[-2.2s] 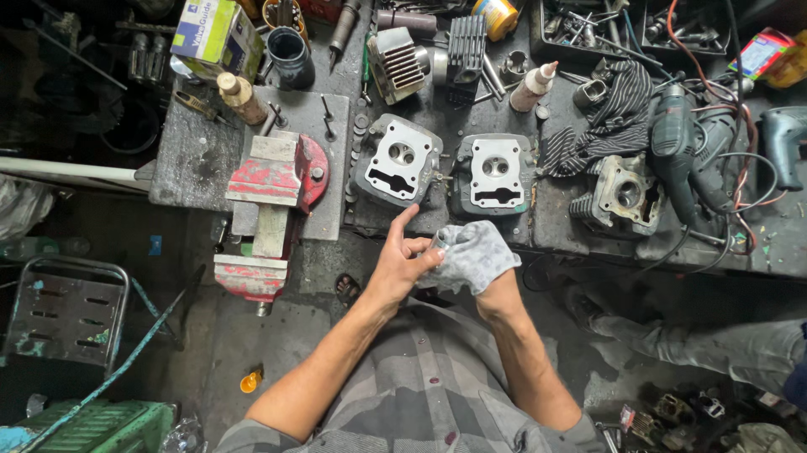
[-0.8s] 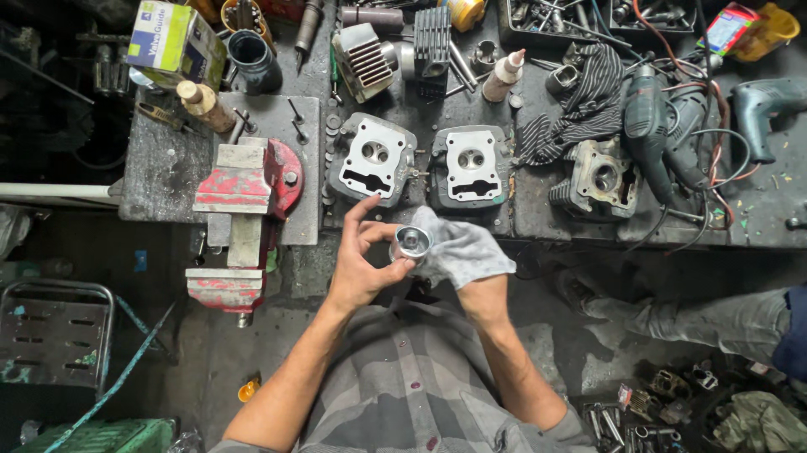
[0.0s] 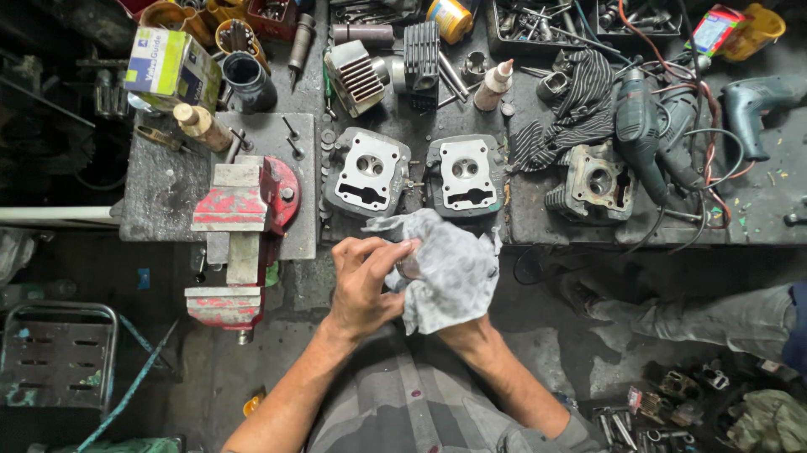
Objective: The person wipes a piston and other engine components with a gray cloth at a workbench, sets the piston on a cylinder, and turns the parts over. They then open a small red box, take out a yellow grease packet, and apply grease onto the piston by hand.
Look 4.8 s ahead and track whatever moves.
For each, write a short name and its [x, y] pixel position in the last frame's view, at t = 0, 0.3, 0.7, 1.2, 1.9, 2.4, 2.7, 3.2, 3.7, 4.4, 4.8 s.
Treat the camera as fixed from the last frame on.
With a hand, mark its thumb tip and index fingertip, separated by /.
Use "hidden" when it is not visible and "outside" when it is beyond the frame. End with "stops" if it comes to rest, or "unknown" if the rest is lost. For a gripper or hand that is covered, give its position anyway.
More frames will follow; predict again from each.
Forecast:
gray cloth: [448, 271] [452, 276] [447, 274] [446, 271] [445, 285] [472, 283] [497, 297] [426, 304] [513, 292] [446, 273] [414, 270]
silver piston: [409, 262] [411, 269] [403, 270] [403, 280] [404, 293] [416, 292] [400, 284] [376, 266] [355, 249] [389, 275] [381, 293]
left hand: [426, 287]/[406, 246] [426, 285]/[405, 255] [415, 284]/[393, 259] [406, 294]/[392, 253] [409, 301]/[388, 271] [410, 303]/[380, 267] [404, 302]/[361, 251] [407, 303]/[411, 283] [363, 270]/[322, 238] [398, 299]/[362, 252] [391, 311]/[378, 268]
right hand: [400, 288]/[405, 257] [406, 288]/[414, 262] [403, 297]/[401, 270] [400, 306]/[399, 277] [407, 314]/[419, 269] [449, 295]/[448, 270] [517, 289]/[514, 264] [419, 312]/[408, 300] [567, 282]/[546, 257] [466, 253]/[435, 244] [406, 266]/[389, 270]

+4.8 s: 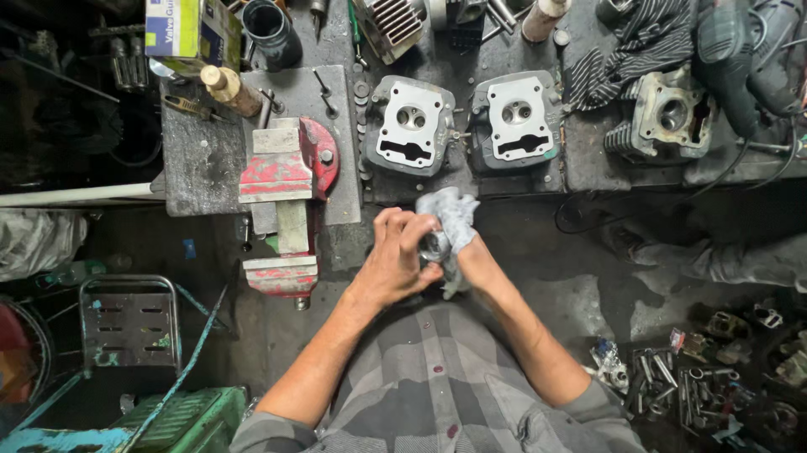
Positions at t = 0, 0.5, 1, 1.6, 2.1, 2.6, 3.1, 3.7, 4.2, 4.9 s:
gray cloth: [451, 220] [437, 229] [467, 257] [496, 215] [563, 131] [584, 61] outside stops
silver piston: [431, 244] [434, 249] [437, 253] [493, 212] [640, 126] [451, 131] [401, 155] [390, 183] [399, 168] [389, 208]
green-handled screwdriver: [354, 30] [354, 30] [354, 30] [354, 30] [354, 30] [354, 30] [354, 30] [360, 39] outside [350, 3]
left hand: [440, 262]/[429, 217] [432, 265]/[418, 223] [442, 275]/[414, 219] [503, 235]/[492, 189] [627, 152]/[615, 108] [462, 148]/[412, 132] [412, 171]/[368, 159] [402, 192]/[359, 179] [411, 182]/[357, 163] [402, 220]/[358, 212]
right hand: [450, 215]/[431, 221] [438, 245]/[447, 233] [475, 256]/[438, 238] [511, 216]/[514, 188] [603, 133]/[582, 121] outside outside [365, 38]/[379, 29] [362, 26]/outside [377, 83]/[378, 48]

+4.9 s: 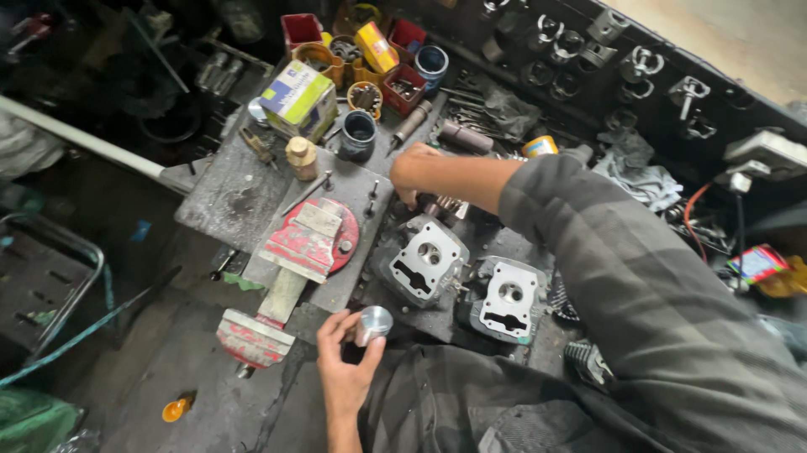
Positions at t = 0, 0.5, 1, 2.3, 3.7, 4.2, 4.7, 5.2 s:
silver piston: [373, 323] [370, 322] [408, 313] [514, 372] [509, 370] hidden hidden hidden
silver finned cylinder block: [441, 205] [448, 186] [493, 210] [579, 388] [577, 383] [562, 385] [553, 373] [548, 371]
left hand: [380, 340]/[345, 313] [376, 337]/[342, 309] [411, 329]/[383, 291] [516, 380]/[494, 351] [511, 382]/[500, 361] [527, 363]/[503, 357] [545, 388]/[515, 364] [541, 384]/[508, 359]
right hand: [412, 210]/[426, 186] [428, 193]/[457, 165] [504, 213]/[508, 185] [580, 390]/[555, 383] [573, 392]/[546, 377] [573, 391]/[544, 362] [563, 417]/[602, 388] [536, 410]/[564, 387]

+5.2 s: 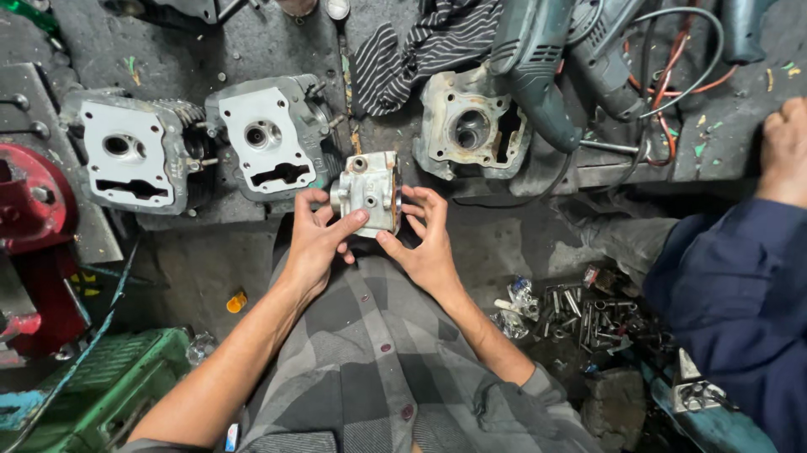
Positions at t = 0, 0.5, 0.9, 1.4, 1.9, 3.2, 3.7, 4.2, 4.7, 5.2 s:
silver finned cylinder block: [369, 193] [369, 196] [369, 195] [356, 203] [357, 203] [356, 201] [364, 196] [357, 198] [20, 56] outside
left hand: [361, 214]/[329, 198] [364, 230]/[347, 155] [367, 228]/[338, 159] [356, 232]/[331, 165] [356, 236]/[331, 172] [351, 229]/[330, 165] [352, 229]/[332, 164] [339, 231]/[325, 160] [37, 121]/outside outside
right hand: [380, 238]/[418, 192] [386, 236]/[420, 185] [386, 227]/[411, 178] [385, 211]/[387, 167] [379, 226]/[385, 178] [384, 227]/[389, 180] [416, 235]/[410, 207] [420, 198]/[414, 176] [408, 150]/[398, 130] [405, 161]/[400, 142]

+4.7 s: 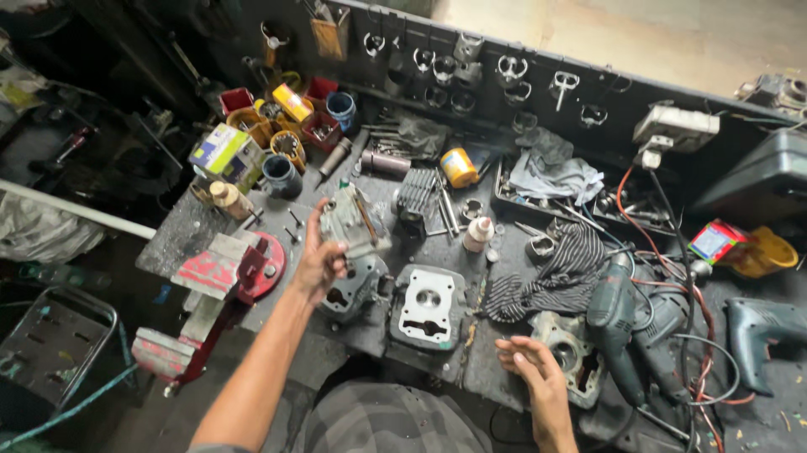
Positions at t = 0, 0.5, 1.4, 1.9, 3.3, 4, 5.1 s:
silver finned cylinder block: [354, 223] [366, 193] [366, 181] [374, 200] [328, 210] stops
left hand: [341, 249]/[324, 204] [353, 200]/[363, 169] [381, 187]/[349, 168] [356, 204]/[389, 191] [318, 234]/[335, 179] [321, 228]/[330, 177] [331, 206]/[335, 175]
right hand: [519, 357]/[512, 342] [509, 365]/[507, 352] [464, 217]/[456, 194] [507, 281]/[502, 264] [334, 190]/[340, 158] [341, 223]/[324, 209] [343, 220]/[330, 205]

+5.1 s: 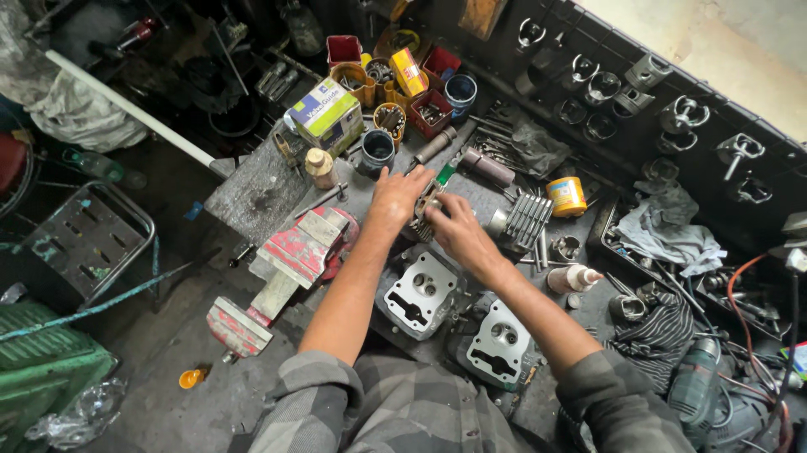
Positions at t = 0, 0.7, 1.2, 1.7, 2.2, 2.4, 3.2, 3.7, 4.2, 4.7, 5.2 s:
gray cloth: [668, 233] [668, 233] [681, 239] [767, 277] [540, 321] [458, 311] [265, 420] [262, 380] [332, 364] [303, 345] [310, 327]
silver finned cylinder block: [425, 211] [452, 217] [452, 217] [465, 210] [456, 208] stops
squeeze bottle with pointed nozzle: [571, 279] [571, 279] [571, 279] [571, 279] [571, 279] [571, 279] [562, 303] [616, 293] [603, 292] stops
left hand: [417, 201]/[431, 170] [404, 233]/[444, 170] [441, 248]/[464, 186] [485, 221]/[468, 188] [542, 368]/[531, 308] [443, 303]/[474, 321] [230, 412]/[275, 435] [236, 360]/[270, 390] [305, 362]/[347, 319] [293, 395]/[321, 308] [308, 342]/[333, 341]
right hand: [436, 229]/[429, 211] [586, 208]/[579, 214] [662, 241]/[671, 235] outside [538, 393]/[543, 318] outside/[450, 387] [549, 318]/[589, 285] [607, 295]/[614, 277] [336, 344]/[352, 286] [283, 407]/[319, 302] outside/[493, 413]

